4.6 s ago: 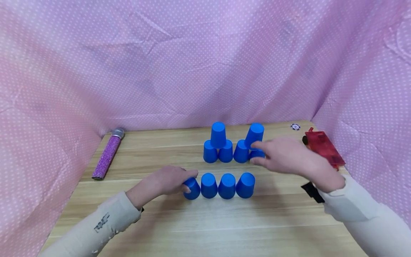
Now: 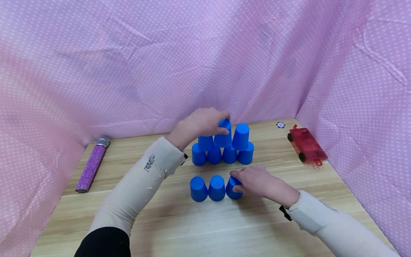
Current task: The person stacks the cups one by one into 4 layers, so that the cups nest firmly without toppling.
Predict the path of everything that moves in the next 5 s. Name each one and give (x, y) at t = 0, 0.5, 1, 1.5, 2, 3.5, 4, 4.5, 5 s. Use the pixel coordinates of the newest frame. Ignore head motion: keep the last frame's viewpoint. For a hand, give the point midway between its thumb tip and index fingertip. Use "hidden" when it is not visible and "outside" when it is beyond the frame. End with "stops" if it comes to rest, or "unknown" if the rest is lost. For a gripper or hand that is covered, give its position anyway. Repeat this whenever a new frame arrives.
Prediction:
left hand: (228, 128) (229, 129) (229, 130) (229, 130) (229, 131) (226, 127) (220, 140) (200, 179) (199, 186)

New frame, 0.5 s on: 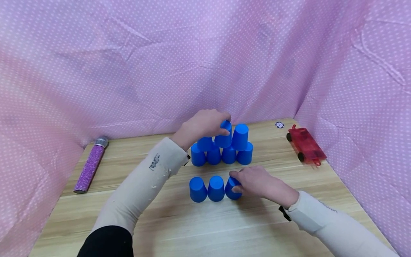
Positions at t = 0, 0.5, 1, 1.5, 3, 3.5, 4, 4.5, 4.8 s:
left hand: (228, 129) (228, 130) (228, 131) (228, 132) (225, 127) (219, 140) (200, 179) (198, 186) (198, 188)

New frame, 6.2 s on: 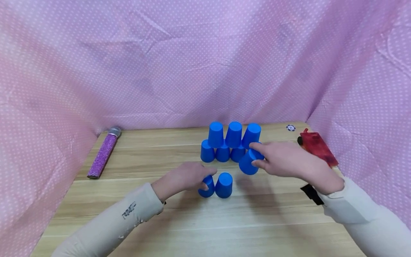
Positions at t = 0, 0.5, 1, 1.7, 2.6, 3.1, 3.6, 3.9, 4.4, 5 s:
blue plastic cup: (250, 161) (251, 133) (246, 115) stops
right hand: (251, 157) (251, 123) (244, 105) (246, 105) (245, 107) (246, 104) (237, 143) (227, 173) (222, 184) (223, 186)

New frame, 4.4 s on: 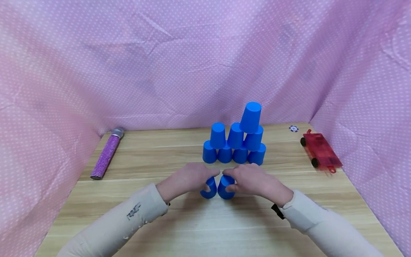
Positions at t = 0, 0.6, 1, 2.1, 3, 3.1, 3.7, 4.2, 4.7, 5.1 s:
blue plastic cup: (209, 187) (208, 186) (208, 160) (223, 117) (228, 116) stops
left hand: (212, 187) (209, 185) (209, 159) (225, 109) (233, 106) (234, 106) (235, 107) (233, 104) (195, 113) (201, 150)

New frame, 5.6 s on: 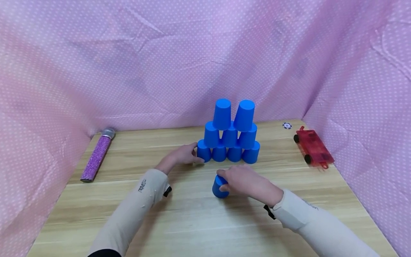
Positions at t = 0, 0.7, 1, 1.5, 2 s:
blue plastic cup: (220, 186) (220, 186) (221, 187) (232, 173) (245, 125)
right hand: (218, 186) (217, 186) (219, 187) (232, 170) (246, 120)

